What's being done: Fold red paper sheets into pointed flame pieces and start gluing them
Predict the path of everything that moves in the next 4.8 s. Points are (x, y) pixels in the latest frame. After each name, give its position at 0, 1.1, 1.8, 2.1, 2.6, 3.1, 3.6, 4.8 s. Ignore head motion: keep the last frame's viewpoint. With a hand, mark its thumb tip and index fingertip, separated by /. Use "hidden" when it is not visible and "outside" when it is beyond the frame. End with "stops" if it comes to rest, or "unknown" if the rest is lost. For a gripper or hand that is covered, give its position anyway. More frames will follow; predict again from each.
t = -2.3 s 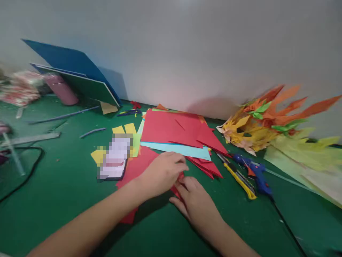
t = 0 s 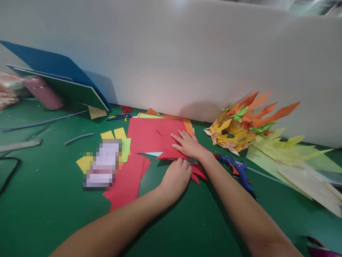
red square paper sheet: (172, 153) (163, 153) (156, 176) (157, 179) (162, 189) (161, 193) (155, 180) (160, 182)
left hand: (186, 171)/(187, 170) (144, 193)/(150, 178) (146, 158)/(156, 159) (148, 169)/(157, 161) (154, 181)/(159, 167) (155, 173)/(156, 171) (147, 164)/(138, 146) (155, 183)/(158, 170)
right hand: (172, 145)/(171, 134) (184, 157)/(174, 154) (172, 185)/(162, 181) (174, 187)/(167, 188) (177, 187)/(182, 199) (181, 173)/(185, 164) (176, 185)/(168, 169) (172, 193)/(166, 188)

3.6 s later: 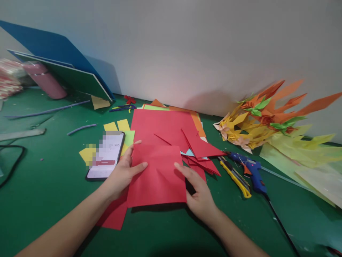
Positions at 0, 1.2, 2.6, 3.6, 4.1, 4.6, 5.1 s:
red square paper sheet: (158, 176) (163, 177) (165, 185) (173, 184) (170, 185) (168, 191) (169, 201)
left hand: (150, 158)/(140, 138) (158, 179)/(161, 165) (166, 181)/(157, 179) (168, 182)/(159, 178) (167, 181)/(161, 173) (161, 172)/(160, 169) (163, 180)/(168, 171)
right hand: (180, 182)/(173, 165) (177, 190)/(169, 184) (187, 178)/(186, 151) (169, 185)/(168, 176) (169, 178)/(165, 175) (165, 184)/(162, 180) (172, 174)/(167, 171)

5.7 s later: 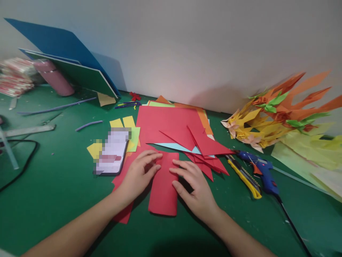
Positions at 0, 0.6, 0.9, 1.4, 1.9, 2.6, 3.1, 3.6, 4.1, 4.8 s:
left hand: (159, 163)/(164, 157) (159, 171)/(165, 156) (158, 172)/(165, 157) (155, 171)/(165, 157) (154, 170)/(163, 161) (168, 185)/(168, 174) (169, 191)/(173, 172) (168, 192)/(174, 172) (171, 195)/(173, 173) (169, 195)/(171, 172)
right hand: (174, 181)/(168, 170) (172, 181)/(166, 172) (166, 189)/(163, 178) (165, 191)/(161, 180) (165, 191)/(161, 180) (177, 176)/(168, 173) (177, 172)/(172, 174) (176, 189)/(179, 195) (168, 195)/(175, 187) (168, 195)/(171, 155)

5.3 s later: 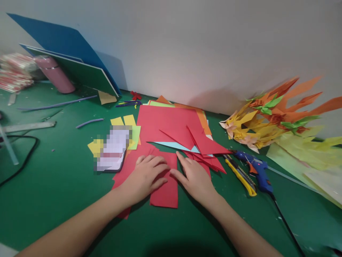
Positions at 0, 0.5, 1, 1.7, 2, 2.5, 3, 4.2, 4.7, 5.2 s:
red square paper sheet: (166, 181) (166, 183) (163, 171) (162, 165) (163, 166) (165, 165) (168, 168) (168, 183) stops
left hand: (165, 177)/(169, 171) (164, 178)/(165, 170) (161, 165)/(167, 156) (160, 165)/(162, 149) (159, 161)/(163, 151) (157, 156)/(163, 155) (163, 163)/(164, 164) (166, 167)/(167, 168) stops
right hand: (169, 169)/(174, 153) (178, 164)/(175, 161) (175, 169)/(175, 162) (167, 195)/(171, 175) (178, 167)/(169, 165) (175, 170)/(167, 170) (175, 168)/(179, 167) (175, 169)/(176, 173) stops

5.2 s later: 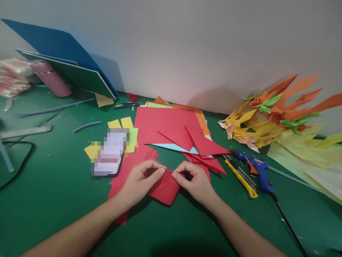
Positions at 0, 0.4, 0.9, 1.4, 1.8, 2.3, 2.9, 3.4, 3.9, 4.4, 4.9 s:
red square paper sheet: (165, 187) (161, 179) (163, 179) (163, 182) (161, 186) (152, 166) (159, 172) (165, 171) (171, 185) (166, 190) (169, 194)
left hand: (166, 169)/(165, 173) (159, 160)/(155, 168) (159, 159)/(156, 166) (161, 164)/(155, 171) (165, 169)/(159, 173) (153, 152)/(145, 157) (157, 155)/(156, 156) (168, 172)/(161, 155) (157, 166)/(152, 163) (147, 175)/(157, 166) (160, 188)/(161, 157)
right hand: (172, 173)/(175, 178) (174, 170)/(174, 174) (173, 168)/(175, 172) (172, 170)/(179, 177) (169, 174)/(175, 181) (168, 184)/(171, 191) (165, 181)/(165, 166) (181, 163)/(178, 167) (185, 158)/(185, 164) (176, 173)/(176, 157) (180, 175)/(176, 161)

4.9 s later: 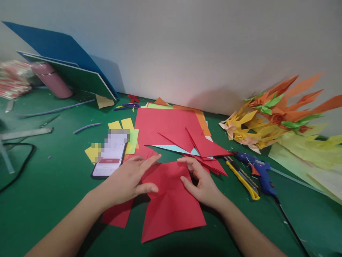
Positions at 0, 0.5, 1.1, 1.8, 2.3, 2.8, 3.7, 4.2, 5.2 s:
red square paper sheet: (170, 196) (170, 195) (170, 189) (169, 190) (169, 195) (168, 185) (167, 195) stops
left hand: (160, 190)/(161, 158) (145, 172)/(165, 180) (162, 213)/(177, 190) (160, 239)/(168, 238) unknown
right hand: (181, 176)/(177, 163) (178, 176)/(177, 157) (180, 172)/(180, 150) (181, 170)/(173, 157) (181, 170)/(173, 157) (182, 170)/(176, 155) (174, 181)/(165, 179) (173, 183)/(164, 180) (173, 184)/(165, 182)

